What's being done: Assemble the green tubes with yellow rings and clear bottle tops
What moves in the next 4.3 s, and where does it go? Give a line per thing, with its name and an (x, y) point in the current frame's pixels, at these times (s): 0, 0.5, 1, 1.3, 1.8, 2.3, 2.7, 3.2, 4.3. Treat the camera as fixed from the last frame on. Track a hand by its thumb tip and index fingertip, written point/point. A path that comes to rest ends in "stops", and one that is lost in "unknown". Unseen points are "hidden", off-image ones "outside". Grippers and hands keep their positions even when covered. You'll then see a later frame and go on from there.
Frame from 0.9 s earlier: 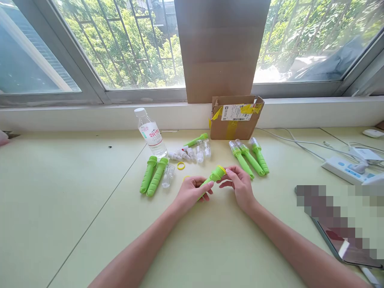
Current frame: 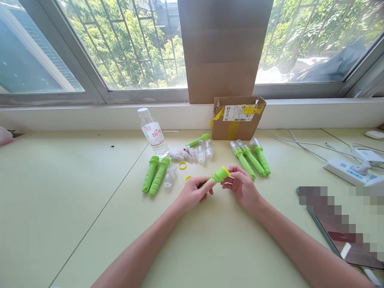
left hand: (216, 182)/(215, 194) (217, 186)/(213, 189) (217, 185)/(211, 197) (217, 185)/(215, 196) (219, 185)/(219, 193) (219, 187)/(217, 180) (219, 186)/(218, 180) (220, 186)/(219, 182) (217, 182)/(217, 188)
right hand: (230, 173)/(231, 172) (230, 175)/(222, 168) stops

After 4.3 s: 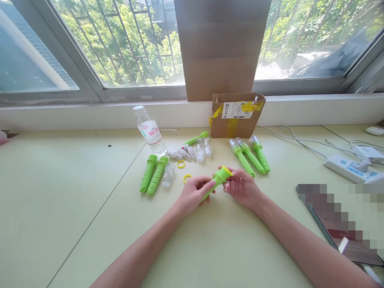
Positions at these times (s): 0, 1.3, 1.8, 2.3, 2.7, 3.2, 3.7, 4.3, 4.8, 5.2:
left hand: (216, 181)/(216, 187) (214, 184)/(217, 194) (217, 185)/(215, 187) (217, 181)/(212, 200) (218, 181)/(217, 192) (219, 183)/(214, 189) (217, 182)/(215, 193) (217, 183)/(213, 192) (217, 182)/(214, 195) (220, 184)/(213, 186)

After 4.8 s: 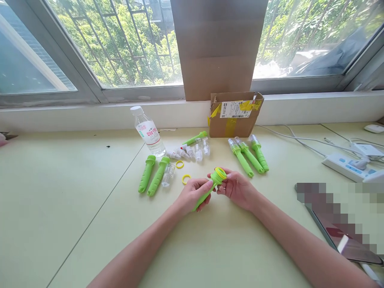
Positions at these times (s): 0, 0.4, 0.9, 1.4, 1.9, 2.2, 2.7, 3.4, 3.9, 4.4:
green plastic tube: (209, 189) (210, 180) (211, 181) (209, 187) (211, 181) stops
left hand: (215, 182)/(212, 196) (218, 184)/(211, 186) (216, 183)/(211, 191) (214, 181)/(211, 195) (212, 179)/(207, 196) (211, 179)/(205, 197) (216, 183)/(211, 190) (214, 181)/(210, 193) (218, 184)/(214, 186) (214, 182)/(209, 196)

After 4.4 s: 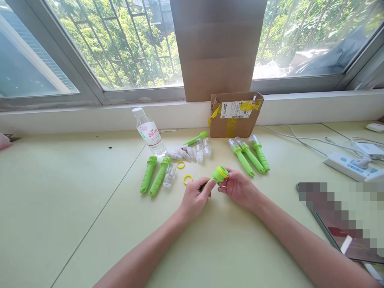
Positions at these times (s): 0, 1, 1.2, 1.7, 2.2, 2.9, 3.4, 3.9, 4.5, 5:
green plastic tube: (212, 181) (212, 183) (212, 185) (211, 178) (212, 179) (213, 180) (213, 188) (213, 182) (213, 184) (211, 189)
left hand: (215, 182)/(211, 196) (211, 177)/(209, 193) (212, 178)/(212, 194) (216, 182)/(214, 181) (216, 181)/(210, 193) (216, 181)/(212, 193) (215, 181)/(216, 196) (222, 189)/(211, 187) (219, 182)/(216, 189) (214, 179)/(215, 194)

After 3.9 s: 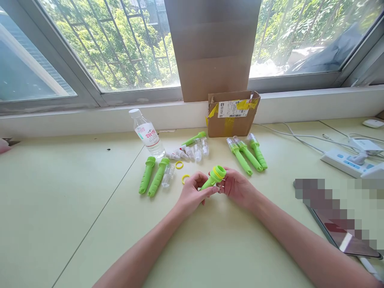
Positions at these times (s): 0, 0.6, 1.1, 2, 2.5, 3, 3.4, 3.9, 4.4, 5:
green plastic tube: (211, 181) (210, 183) (208, 188) (209, 187) (210, 181) (211, 181) (209, 185) (210, 178) (210, 182) (211, 178)
left hand: (219, 188)/(209, 186) (215, 181)/(213, 188) (211, 178)/(212, 193) (217, 186)/(207, 193) (215, 182)/(210, 190) (212, 179)/(209, 195) (212, 178)/(213, 193) (217, 184)/(214, 188) (216, 183)/(214, 194) (214, 181)/(208, 188)

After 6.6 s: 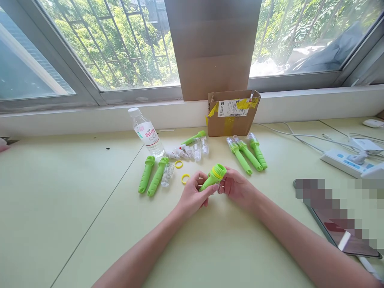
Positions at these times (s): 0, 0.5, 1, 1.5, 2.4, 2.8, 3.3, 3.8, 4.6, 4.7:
left hand: (218, 185)/(209, 185) (215, 182)/(215, 184) (220, 187)/(212, 185) (215, 184)/(210, 189) (210, 180)/(210, 192) (210, 179)/(209, 193) (215, 182)/(207, 187) (213, 180)/(210, 190) (216, 186)/(212, 196) (215, 185)/(211, 197)

